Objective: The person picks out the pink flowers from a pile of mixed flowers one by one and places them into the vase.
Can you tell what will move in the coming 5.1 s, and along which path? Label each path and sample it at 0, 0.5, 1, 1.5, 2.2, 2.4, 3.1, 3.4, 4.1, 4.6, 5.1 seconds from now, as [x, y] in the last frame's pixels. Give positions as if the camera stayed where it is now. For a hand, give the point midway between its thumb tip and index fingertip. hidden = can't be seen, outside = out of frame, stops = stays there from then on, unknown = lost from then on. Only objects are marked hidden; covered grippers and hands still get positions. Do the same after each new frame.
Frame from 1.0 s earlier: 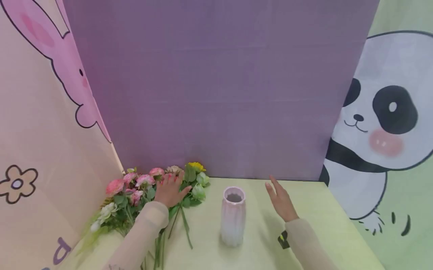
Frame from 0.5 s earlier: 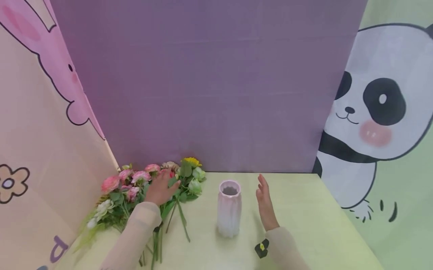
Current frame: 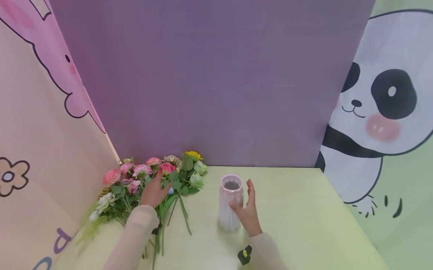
deep pink rose with leafy stem: [166, 178] [166, 178] [166, 178] [168, 184] [170, 184] [173, 180] [181, 169] [182, 163] [189, 151] [205, 151] [221, 152]
left hand: [168, 179] [166, 198] [167, 205] [166, 209] [171, 208] [171, 206] [183, 193] [184, 187] [195, 186] [209, 191] [224, 199]
right hand: [240, 189] [233, 198] [231, 204] [231, 205] [231, 205] [231, 206] [231, 205] [231, 205] [241, 198] [244, 196] [228, 207]

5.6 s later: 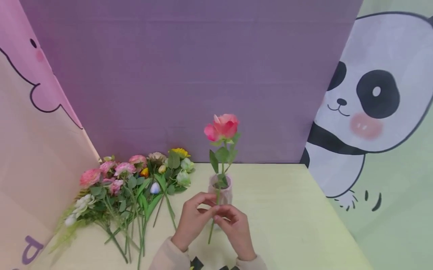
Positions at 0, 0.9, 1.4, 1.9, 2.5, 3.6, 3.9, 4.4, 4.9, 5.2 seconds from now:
deep pink rose with leafy stem: [223, 160] [236, 164] [245, 157] [258, 143] [264, 129] [255, 131] [251, 133] [248, 136] [244, 137] [245, 139]
left hand: [220, 202] [217, 201] [195, 202] [179, 206] [179, 208] [172, 207] [171, 209] [170, 210] [163, 210] [157, 210]
right hand: [215, 213] [221, 210] [229, 203] [237, 186] [241, 168] [238, 168] [235, 171] [234, 173] [232, 177] [231, 179]

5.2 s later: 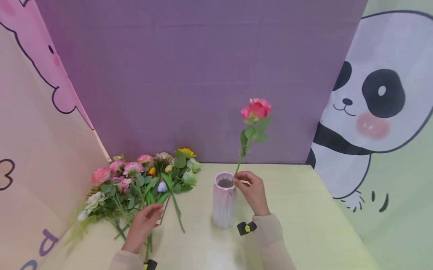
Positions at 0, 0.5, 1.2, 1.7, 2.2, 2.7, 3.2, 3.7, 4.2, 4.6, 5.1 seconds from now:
deep pink rose with leafy stem: [249, 139] [249, 142] [246, 139] [232, 141] [218, 162] stops
light pink flower spray with green bud: [135, 181] [135, 181] [135, 181] [135, 181] [135, 181] [132, 180] [135, 175] [148, 163] [162, 154] [170, 149] [186, 144]
left hand: [164, 207] [152, 209] [146, 209] [147, 216] [148, 217] [145, 214] [146, 208] [156, 202] [165, 203] [172, 204] [184, 203]
right hand: [235, 178] [236, 177] [236, 177] [236, 176] [239, 176] [242, 180] [245, 191] [242, 200] [239, 206] [237, 210] [235, 213]

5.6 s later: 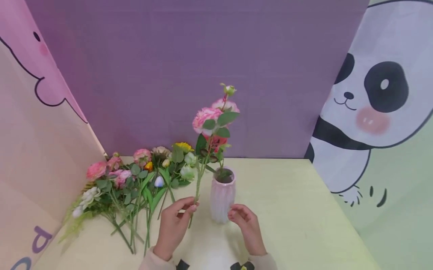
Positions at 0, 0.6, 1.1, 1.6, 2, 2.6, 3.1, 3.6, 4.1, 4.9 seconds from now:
light pink flower spray with green bud: [210, 140] [229, 146] [250, 156] [266, 171] [265, 170] [269, 172] [270, 173] [269, 173] [272, 169] [276, 157]
left hand: [199, 202] [211, 208] [219, 212] [230, 220] [230, 219] [232, 220] [231, 217] [227, 218] [208, 214] [175, 211]
right hand: [231, 210] [230, 210] [231, 206] [235, 204] [237, 202] [241, 204] [239, 202] [239, 201] [244, 195] [249, 180]

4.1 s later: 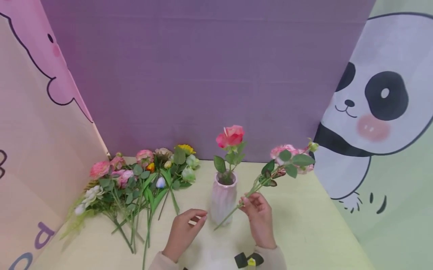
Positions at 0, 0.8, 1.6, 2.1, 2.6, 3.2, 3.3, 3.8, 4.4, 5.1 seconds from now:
light pink flower spray with green bud: [273, 173] [278, 161] [283, 141] [288, 136] [289, 135] [284, 137] [283, 139] [274, 144] [272, 146] [270, 147]
left hand: [208, 215] [176, 211] [153, 210] [145, 212] [144, 213] [136, 212] [136, 212] [131, 211] [130, 213] [126, 217]
right hand: [245, 197] [250, 182] [256, 164] [258, 157] [258, 154] [254, 159] [253, 160] [245, 167] [243, 170] [241, 171]

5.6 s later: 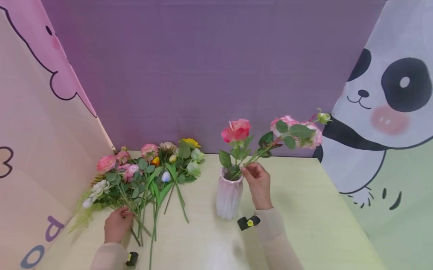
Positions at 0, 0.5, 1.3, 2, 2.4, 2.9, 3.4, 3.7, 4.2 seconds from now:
salmon pink peony with leafy stem: [118, 183] [118, 183] [116, 183] [118, 181] [117, 179] [118, 174] [121, 171] [128, 167] [140, 164]
left hand: [130, 210] [134, 213] [138, 206] [139, 204] [139, 205] [139, 205] [144, 204] [148, 203] [158, 204]
right hand: [244, 168] [243, 169] [244, 170] [247, 175] [248, 181] [247, 187] [248, 192] [247, 195] [246, 198]

